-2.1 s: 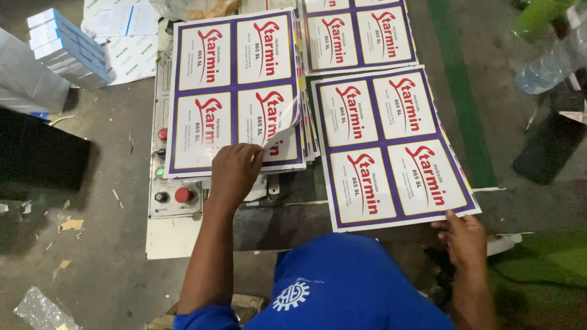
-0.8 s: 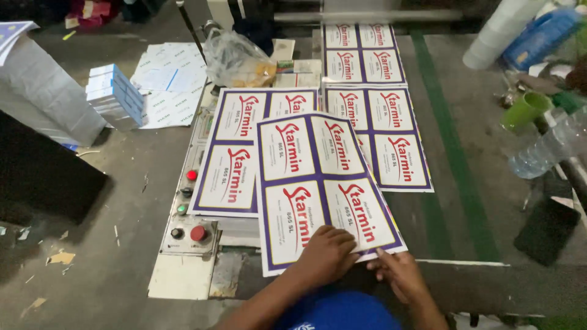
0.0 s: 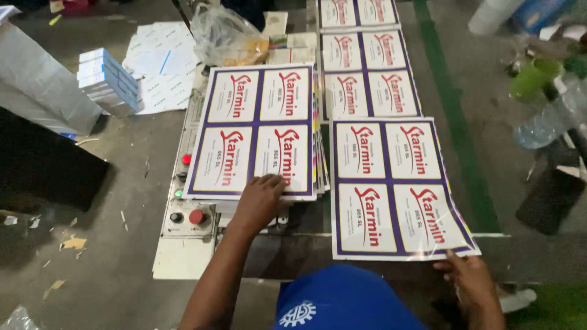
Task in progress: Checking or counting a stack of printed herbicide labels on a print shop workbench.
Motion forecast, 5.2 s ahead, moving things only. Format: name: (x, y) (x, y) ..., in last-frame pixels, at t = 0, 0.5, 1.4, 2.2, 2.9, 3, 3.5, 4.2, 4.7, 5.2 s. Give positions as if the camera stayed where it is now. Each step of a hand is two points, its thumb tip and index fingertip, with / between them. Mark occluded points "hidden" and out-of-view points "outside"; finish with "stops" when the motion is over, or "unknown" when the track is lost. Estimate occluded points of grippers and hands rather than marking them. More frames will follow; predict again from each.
Starmin label sheet: (393, 183) (381, 158) (354, 18) (354, 18) (354, 18) (354, 18) (354, 18) (354, 18) hidden hidden
Starmin label sheet: (255, 126) (260, 124) (322, 163) (405, 176) (392, 144) (386, 127) stops
Starmin label sheet: hidden hidden (232, 126) (261, 125) (267, 131) (268, 127) (301, 163) (370, 168) (376, 170) (404, 139)
Starmin label sheet: hidden hidden hidden hidden hidden hidden (227, 127) (227, 127) (243, 123) (297, 130)
left hand: (287, 203)/(284, 185) (278, 182)/(276, 183) (358, 234)/(358, 221) (273, 195)/(272, 194) (274, 187)/(271, 187) (274, 190)/(273, 188) (345, 232)/(342, 229) (300, 208)/(283, 180) (280, 189)/(276, 189) (273, 188)/(270, 188)
right hand: (449, 253)/(446, 249) (424, 216)/(422, 213) (369, 223)/(360, 216) (448, 244)/(445, 240) (417, 204)/(413, 204) (422, 206)/(418, 202) (355, 233)/(347, 227) (428, 238)/(425, 232) (427, 238)/(425, 233) (417, 203)/(412, 200)

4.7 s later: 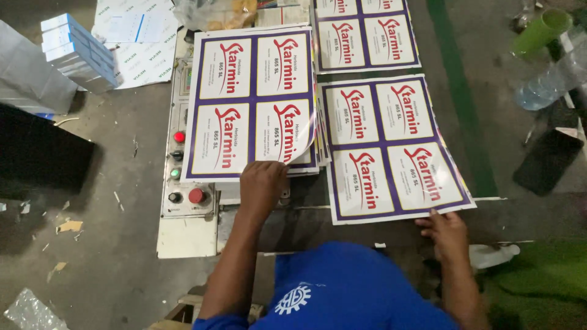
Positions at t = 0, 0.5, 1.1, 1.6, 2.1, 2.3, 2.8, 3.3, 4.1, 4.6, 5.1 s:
Starmin label sheet: (388, 147) (420, 112) outside outside outside outside outside outside hidden hidden hidden
Starmin label sheet: (254, 101) (310, 107) (426, 126) (440, 138) (449, 134) (453, 127) outside stops
Starmin label sheet: hidden hidden (285, 107) (285, 107) (298, 96) (310, 92) (312, 100) (360, 122) (411, 141) (412, 125) (459, 22)
Starmin label sheet: hidden hidden hidden hidden hidden hidden hidden (242, 115) (269, 103) (276, 106) (324, 119)
left hand: (286, 169)/(282, 169) (279, 168)/(276, 168) (356, 190)/(355, 187) (340, 191)/(336, 181) (289, 179)/(290, 174) (288, 169)/(287, 167) (293, 171)/(290, 167) (370, 205)/(366, 197) (279, 171)/(275, 170) (263, 158)/(261, 155) (338, 190)/(340, 178)
right hand: (433, 211)/(430, 206) (423, 177)/(417, 174) (371, 200)/(363, 186) (413, 193)/(409, 189) (452, 205)/(447, 201) (436, 200)/(432, 196) (423, 185)/(417, 180) (372, 191)/(365, 192) (453, 214)/(448, 211) (443, 189)/(437, 188) (398, 191)/(391, 182)

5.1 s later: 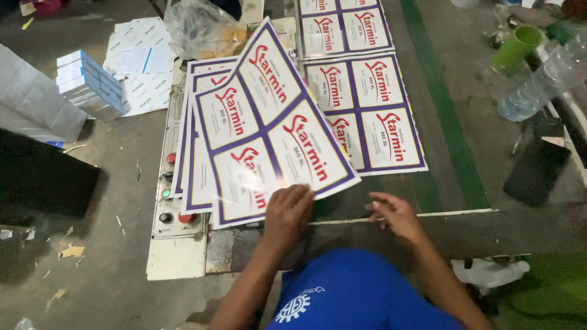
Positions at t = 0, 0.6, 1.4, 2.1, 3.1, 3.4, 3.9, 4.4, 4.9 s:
Starmin label sheet: (271, 138) (338, 151) (372, 154) (348, 54) stops
Starmin label sheet: (202, 151) (202, 151) (247, 122) (267, 143) (378, 164) (384, 163) (367, 141) (337, 20) (337, 20)
Starmin label sheet: hidden hidden hidden (197, 128) (197, 128) (240, 118) (239, 123) (258, 140) (300, 164)
left hand: (310, 204)/(311, 192) (297, 200)/(294, 189) (262, 180)/(259, 176) (303, 203)/(302, 197) (271, 192)/(266, 176) (257, 172)/(254, 171) (235, 160)/(232, 158) (313, 203)/(314, 196) (325, 208)/(322, 195)
right hand: (376, 204)/(371, 196) (401, 203)/(399, 201) (419, 223)/(417, 220) (385, 209)/(380, 202) (436, 220)/(433, 216) (440, 229)/(437, 223) (409, 197)/(407, 196) (381, 209)/(377, 198) (383, 206)/(379, 205)

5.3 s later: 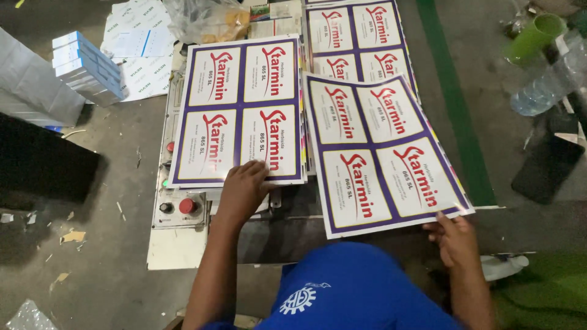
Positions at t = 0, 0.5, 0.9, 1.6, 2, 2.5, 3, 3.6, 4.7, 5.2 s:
Starmin label sheet: (378, 151) (383, 151) (357, 68) (357, 68) (357, 68) (357, 68) (357, 68) (357, 68) hidden hidden
Starmin label sheet: (240, 108) (243, 107) (225, 110) (293, 144) (365, 148) (379, 154) (367, 127) outside stops
Starmin label sheet: hidden hidden (260, 122) (260, 122) (260, 122) (243, 109) (243, 116) (276, 157) (375, 161) (363, 129)
Starmin label sheet: hidden hidden hidden hidden hidden hidden hidden (198, 115) (235, 105) (230, 105)
left hand: (272, 187)/(268, 174) (251, 159)/(247, 159) (220, 153)/(216, 150) (349, 211)/(346, 198) (282, 197)/(276, 174) (263, 167)/(261, 165) (259, 172)/(257, 168) (347, 222)/(347, 210) (250, 161)/(246, 164) (222, 142)/(218, 142)
right hand: (439, 214)/(437, 211) (432, 218)/(429, 214) (421, 197)/(417, 192) (369, 198)/(363, 198) (430, 210)/(427, 207) (438, 224)/(435, 220) (425, 193)/(420, 192) (359, 202)/(353, 202) (444, 226)/(440, 222) (417, 183)/(413, 181)

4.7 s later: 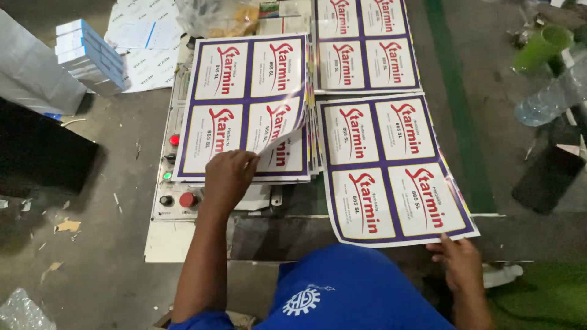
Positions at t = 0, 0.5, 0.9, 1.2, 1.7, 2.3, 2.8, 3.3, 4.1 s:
Starmin label sheet: (388, 167) (383, 134) outside stops
Starmin label sheet: (246, 104) (243, 103) (252, 120) (283, 141) (337, 143) (379, 158) (374, 122) outside outside
Starmin label sheet: hidden hidden (134, 122) (134, 122) (134, 122) (220, 88) (231, 99) hidden (385, 156)
left hand: (257, 161)/(253, 163) (231, 140)/(227, 140) (306, 193)/(304, 187) (348, 215)/(343, 203) (302, 188)/(299, 177) (255, 167)/(253, 168) (234, 152)/(231, 151) (325, 204)/(326, 192) (273, 192)/(266, 171)
right hand: (444, 235)/(440, 231) (420, 191)/(416, 189) (392, 209)/(387, 201) (357, 209)/(351, 205) (415, 206)/(411, 205) (443, 228)/(441, 224) (420, 185)/(415, 184) (369, 207)/(365, 198) (444, 223)/(439, 217)

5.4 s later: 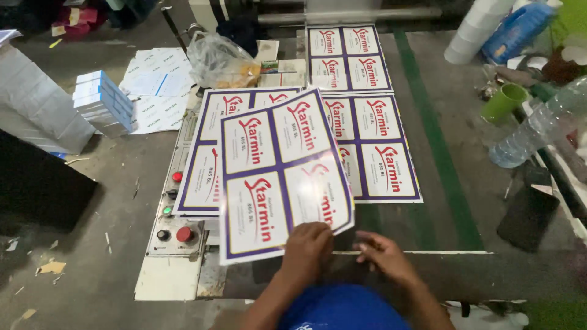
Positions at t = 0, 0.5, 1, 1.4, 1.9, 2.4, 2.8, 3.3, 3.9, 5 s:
Starmin label sheet: (283, 172) (332, 187) (379, 198) (371, 185) (352, 142) stops
Starmin label sheet: (211, 147) (211, 147) (242, 144) (258, 139) (224, 141) (288, 178) (352, 183) (380, 198) (364, 164) (351, 110)
Starmin label sheet: hidden hidden hidden hidden (260, 154) (260, 154) (260, 154) (248, 144) (263, 151) (367, 193)
left hand: (331, 242)/(330, 236) (282, 215)/(282, 206) (260, 208)/(260, 210) (244, 180)/(238, 182) (218, 177)/(213, 174) (344, 255)/(342, 241) (277, 221)/(273, 201) (254, 197)/(252, 195) (265, 198)/(261, 196) (267, 213)/(265, 201)
right hand: (366, 244)/(362, 234) (401, 244)/(398, 241) (445, 265)/(443, 262) (423, 256)/(420, 251) (419, 232)/(417, 228) (353, 236)/(346, 238) (412, 245)/(410, 243) (430, 267)/(428, 261) (405, 222)/(401, 221) (426, 256)/(423, 255)

